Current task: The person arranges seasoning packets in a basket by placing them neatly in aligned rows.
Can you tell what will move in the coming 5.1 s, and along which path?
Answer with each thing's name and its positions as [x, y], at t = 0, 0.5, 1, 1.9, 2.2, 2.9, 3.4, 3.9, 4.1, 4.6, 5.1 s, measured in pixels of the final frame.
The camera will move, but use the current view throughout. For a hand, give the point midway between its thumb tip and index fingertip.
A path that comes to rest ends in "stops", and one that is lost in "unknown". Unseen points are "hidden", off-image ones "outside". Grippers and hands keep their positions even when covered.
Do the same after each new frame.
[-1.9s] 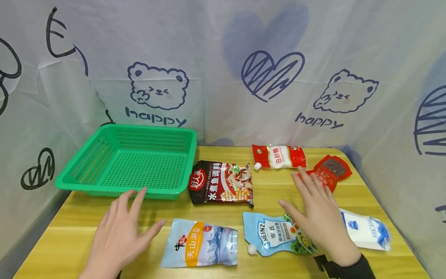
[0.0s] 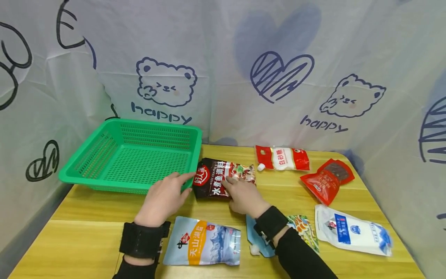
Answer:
dark red fish seasoning packet: [224, 178] [224, 171] [226, 165] [233, 158] [224, 148] [197, 155] [195, 157] [195, 155] [193, 153] [200, 150] [197, 152]
left hand: [193, 179] [193, 179] [193, 179] [194, 179] [195, 178] [212, 164] [203, 174] [190, 174] [189, 167] [193, 157] [180, 149]
right hand: [225, 187] [227, 180] [234, 175] [251, 170] [243, 164] [220, 169] [214, 173] [213, 172] [223, 163] stops

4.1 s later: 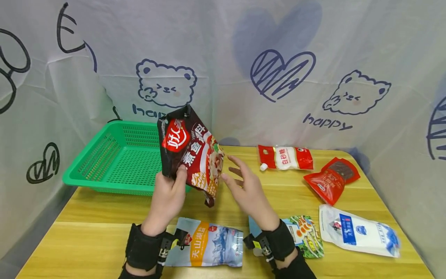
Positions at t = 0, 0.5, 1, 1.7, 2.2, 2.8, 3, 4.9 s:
dark red fish seasoning packet: [193, 154] [200, 151] [197, 153] [197, 161] [198, 161] [185, 144] [175, 132] hidden
left hand: [189, 168] [192, 158] [179, 150] [180, 157] [181, 152] [172, 129] [162, 118] unknown
right hand: [223, 163] [226, 162] [225, 164] [220, 171] [220, 170] [216, 170] [208, 169] [195, 166]

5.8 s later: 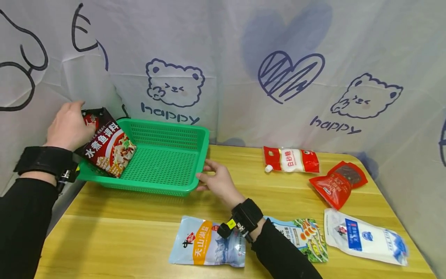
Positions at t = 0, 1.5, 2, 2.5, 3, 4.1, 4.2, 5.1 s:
left hand: [92, 113] [200, 176] stops
right hand: [200, 165] [210, 173] [231, 169] [260, 158] [279, 151] [289, 160] stops

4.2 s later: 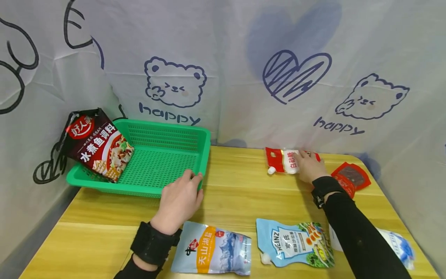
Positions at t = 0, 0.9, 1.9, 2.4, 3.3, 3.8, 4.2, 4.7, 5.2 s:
red and white sugar pouch: [292, 161] [292, 160] [286, 162] [275, 158] [232, 169] [227, 175] [227, 177] [226, 179] [233, 189]
left hand: [202, 179] [202, 179] [202, 180] [202, 179] [206, 164] [215, 174] [214, 174] [209, 172] [215, 179]
right hand: [291, 161] [292, 162] [289, 160] [281, 157] [244, 167] [236, 172] [237, 175] [241, 177] [246, 172]

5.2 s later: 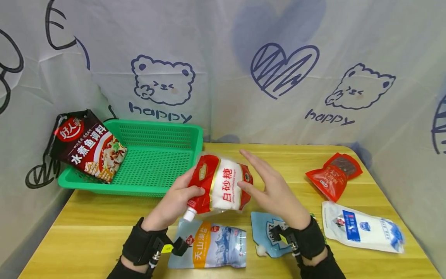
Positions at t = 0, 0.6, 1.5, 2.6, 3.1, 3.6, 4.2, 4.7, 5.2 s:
red and white sugar pouch: [220, 184] [223, 196] [227, 183] [211, 185] [206, 186] [185, 156] [144, 121] [124, 126] [121, 136]
left hand: [207, 175] [212, 180] [204, 169] [201, 167] [197, 167] [170, 143] [127, 115] [113, 118] unknown
right hand: [237, 167] [235, 179] [244, 173] [228, 181] [225, 178] [215, 169] [200, 163] [196, 164] [195, 164]

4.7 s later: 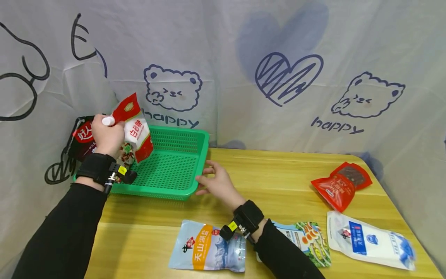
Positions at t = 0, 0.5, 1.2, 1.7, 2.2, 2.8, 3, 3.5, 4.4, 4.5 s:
red and white sugar pouch: [135, 129] [132, 138] [128, 150] stops
right hand: [201, 167] [200, 168] [200, 167] [200, 167] [201, 169] [209, 172] [216, 172] [252, 161] [353, 163] [353, 170]

